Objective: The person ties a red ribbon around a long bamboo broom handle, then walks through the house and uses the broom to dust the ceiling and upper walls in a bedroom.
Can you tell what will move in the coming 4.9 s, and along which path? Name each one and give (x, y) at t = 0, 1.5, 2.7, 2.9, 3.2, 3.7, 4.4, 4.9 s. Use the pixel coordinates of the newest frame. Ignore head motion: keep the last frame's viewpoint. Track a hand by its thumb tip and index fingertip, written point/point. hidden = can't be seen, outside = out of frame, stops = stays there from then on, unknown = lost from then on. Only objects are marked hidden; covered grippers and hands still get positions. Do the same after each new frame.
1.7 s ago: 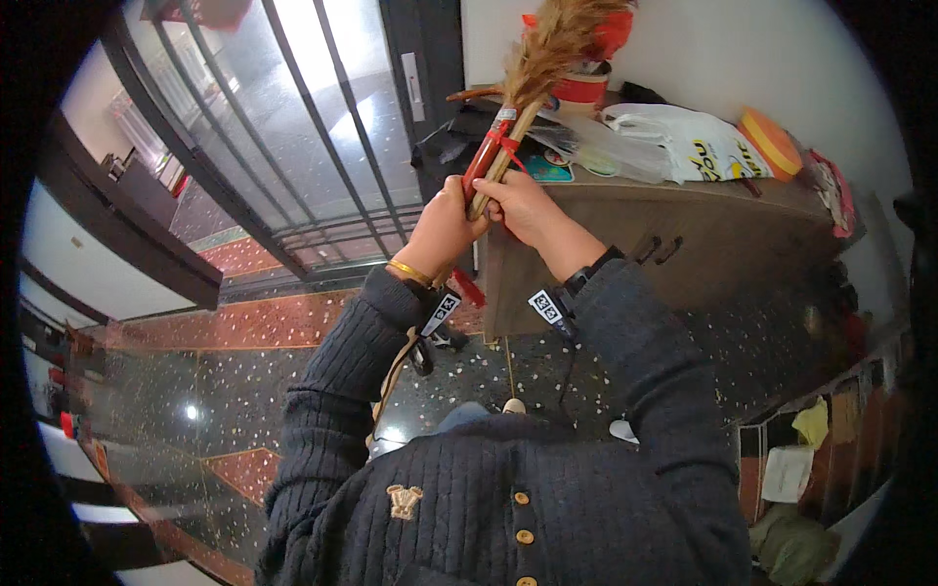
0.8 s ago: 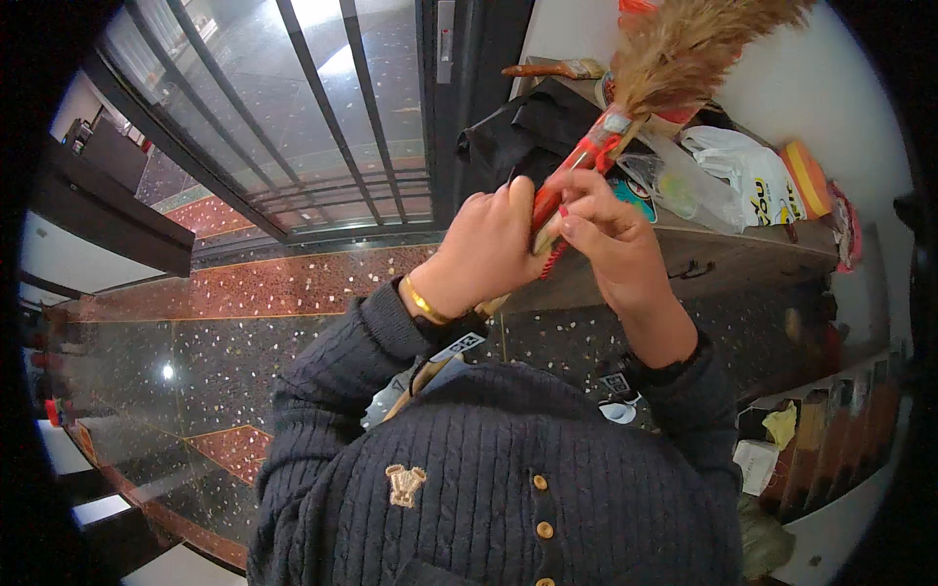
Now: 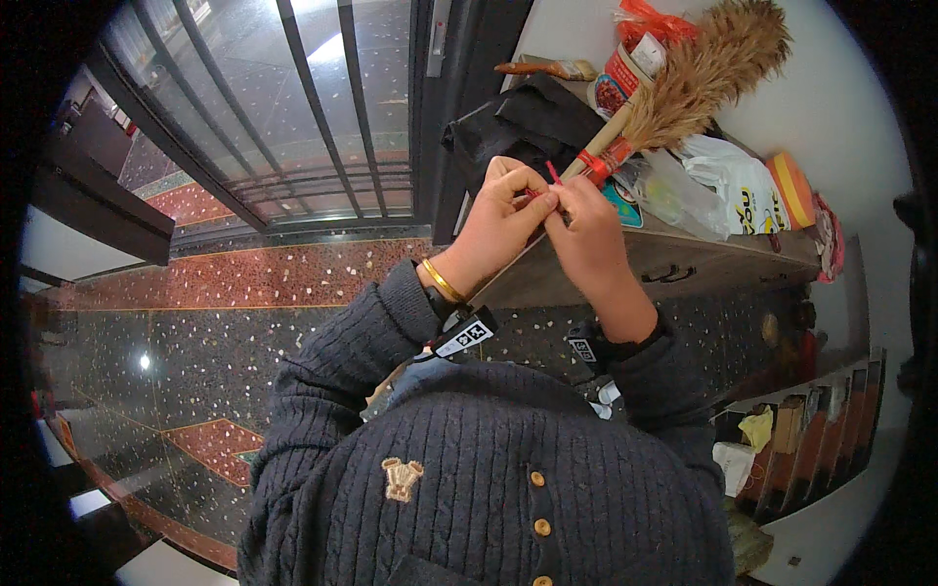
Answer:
feather duster on a bamboo pole: (610, 144) (608, 158) (613, 165) (614, 168) (604, 160) (604, 162) (610, 170) (608, 175)
red cord: (554, 179) (524, 250) (545, 230) (552, 225) (542, 231) (541, 218) (542, 224) (544, 237)
left hand: (550, 195)/(544, 192) (541, 255)/(548, 248) (549, 263)/(544, 217) (543, 254)/(542, 197) (544, 256)/(547, 204) (544, 231)/(547, 205) (520, 170)/(517, 190) (514, 174)/(508, 194)
right hand: (547, 204)/(548, 193) (533, 238)/(517, 228) (555, 233)/(554, 219) (557, 232)/(557, 220) (544, 234)/(537, 218) (555, 222)/(539, 201) (566, 248)/(577, 247) (571, 255)/(583, 267)

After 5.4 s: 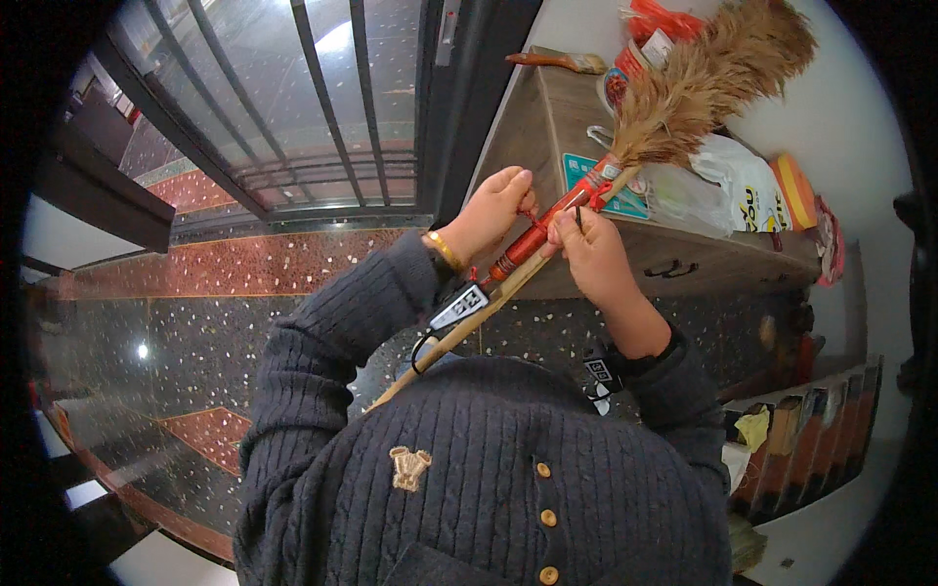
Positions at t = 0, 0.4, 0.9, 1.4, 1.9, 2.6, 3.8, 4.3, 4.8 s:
feather duster on a bamboo pole: (610, 173) (618, 168) (613, 169) (612, 172) (626, 158) (625, 157) (623, 159) (607, 169) (611, 190)
red cord: (538, 224) (569, 231) (551, 221) (543, 234) (560, 215) (566, 197) (568, 218) (544, 222) (546, 245)
left hand: (531, 172)/(529, 197) (559, 235)/(562, 232) (534, 215)/(539, 206) (530, 253)/(532, 249) (554, 216)/(563, 208) (558, 200)/(562, 198) (553, 204)/(567, 188) (537, 206)/(532, 196) (527, 257)/(531, 230)
right hand: (555, 216)/(551, 234) (550, 234)/(559, 223) (554, 226)/(562, 224) (549, 238)/(560, 239) (568, 219)/(572, 216) (561, 218)/(561, 211) (564, 251)/(575, 254) (529, 259)/(522, 249) (531, 275)/(528, 268)

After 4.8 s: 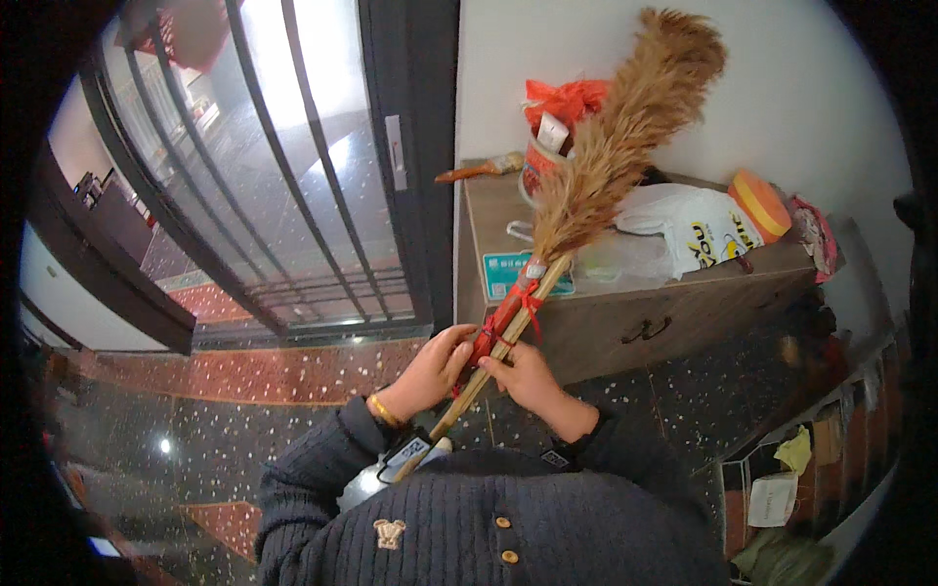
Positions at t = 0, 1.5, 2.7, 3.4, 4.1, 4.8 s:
feather duster on a bamboo pole: (539, 274) (413, 179) (342, 423) (408, 267) (327, 230) (435, 183)
red cord: (490, 335) (353, 249) hidden (358, 337) (277, 310) (373, 248)
black cloth bag: (426, 349) (426, 349) (451, 358) (381, 401) (704, 178) (651, 206)
left hand: (469, 348)/(473, 325) (307, 472)/(305, 484) (346, 427)/(334, 429) (263, 462)/(255, 469) (258, 490)/(248, 500) (312, 506)/(300, 513)
right hand: (481, 363)/(482, 358) (415, 374)/(404, 369) (446, 379)/(454, 380) (416, 394)/(412, 388) (747, 252)/(752, 253) (396, 306)/(368, 246)

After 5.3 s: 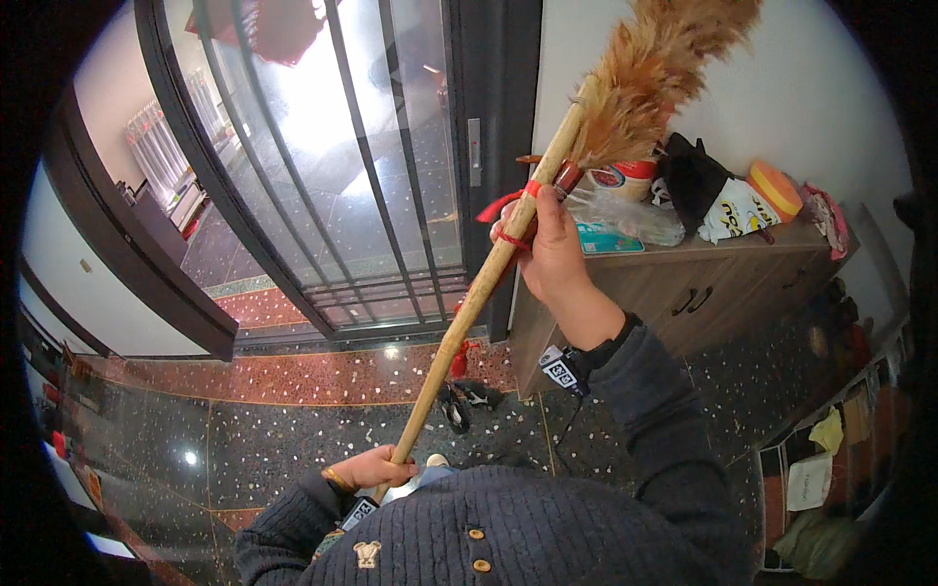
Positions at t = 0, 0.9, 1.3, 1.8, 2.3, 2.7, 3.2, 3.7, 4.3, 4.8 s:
feather duster on a bamboo pole: (557, 164) (577, 190) (576, 196) (563, 195) (535, 236) (510, 291) (526, 297) (529, 304) (537, 316) (543, 312)
red cord: (509, 237) (544, 251) (541, 256) (527, 257) (492, 306) (469, 362) (486, 369) (465, 407) (460, 424) (469, 423)
left hand: (418, 472)/(400, 479) (430, 481)/(417, 485) (425, 474)/(425, 477) (523, 327)/(506, 297) (503, 359)/(504, 343) (491, 377)/(491, 349) (485, 346)/(512, 358) (461, 400)/(490, 399) (480, 450)/(495, 431) (490, 449)/(499, 423)
right hand: (550, 185)/(522, 196) (567, 211)/(538, 200) (563, 223)/(546, 211) (539, 221)/(523, 213) (546, 232)/(524, 219) (523, 239)/(517, 242) (543, 233)/(543, 236) (548, 235)/(548, 240) (504, 352)/(485, 342) (551, 319)/(503, 314)

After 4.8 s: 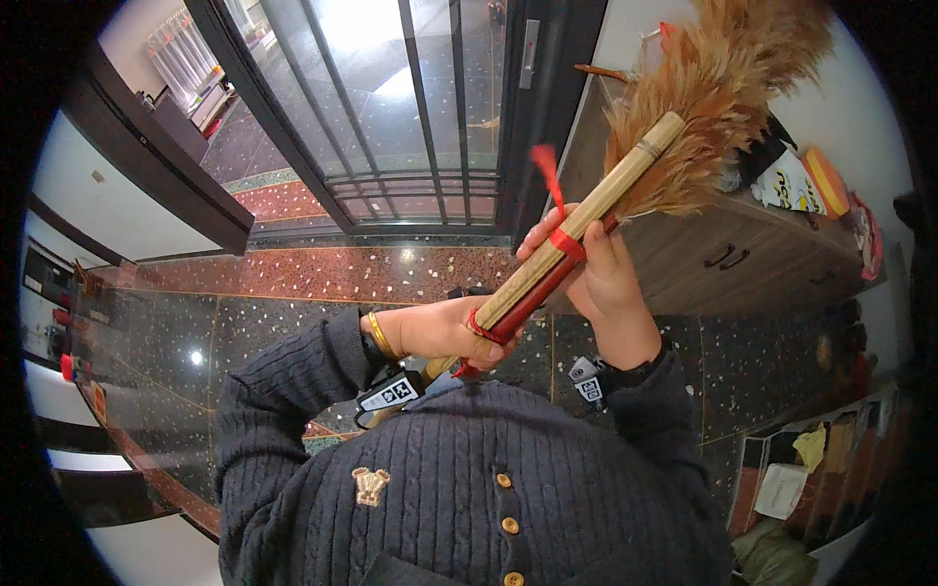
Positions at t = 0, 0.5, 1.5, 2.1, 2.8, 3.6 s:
feather duster on a bamboo pole: (591, 218) (589, 214) (530, 213) (508, 217) (536, 258) (638, 426)
red cord: (485, 331) (493, 312) hidden (446, 309) (463, 366) (559, 506)
left hand: (505, 366)/(518, 337) (515, 332)/(513, 307) (485, 322)/(493, 296) (464, 330)/(470, 321) (469, 399)/(477, 384) (556, 530)/(564, 513)
right hand: (603, 224)/(545, 211) (572, 246)/(586, 228) (470, 275)/(504, 246) (468, 284)/(482, 233) (488, 349)/(476, 335) (580, 492)/(569, 480)

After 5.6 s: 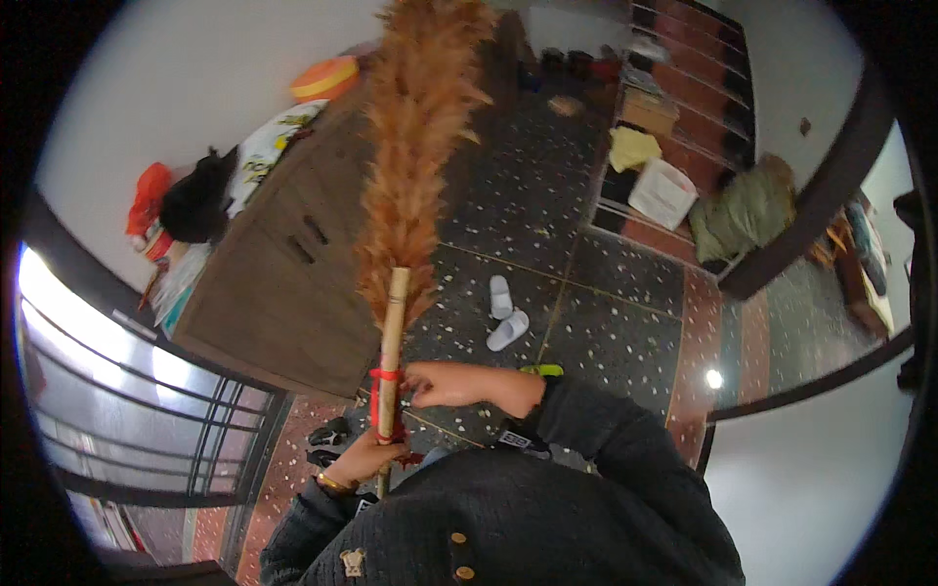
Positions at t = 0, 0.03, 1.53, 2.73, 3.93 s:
feather duster on a bamboo pole: (391, 349) (391, 348) (404, 351) (410, 341) (376, 396)
left hand: (407, 449)/(409, 439) (408, 447)/(409, 438) (416, 460)/(399, 435) (411, 443)/(394, 410) (395, 416)/(388, 423)
right hand: (411, 406)/(393, 385) (415, 403)/(395, 379) (425, 283)/(400, 290) (404, 284)/(408, 273) (412, 381)/(385, 363)

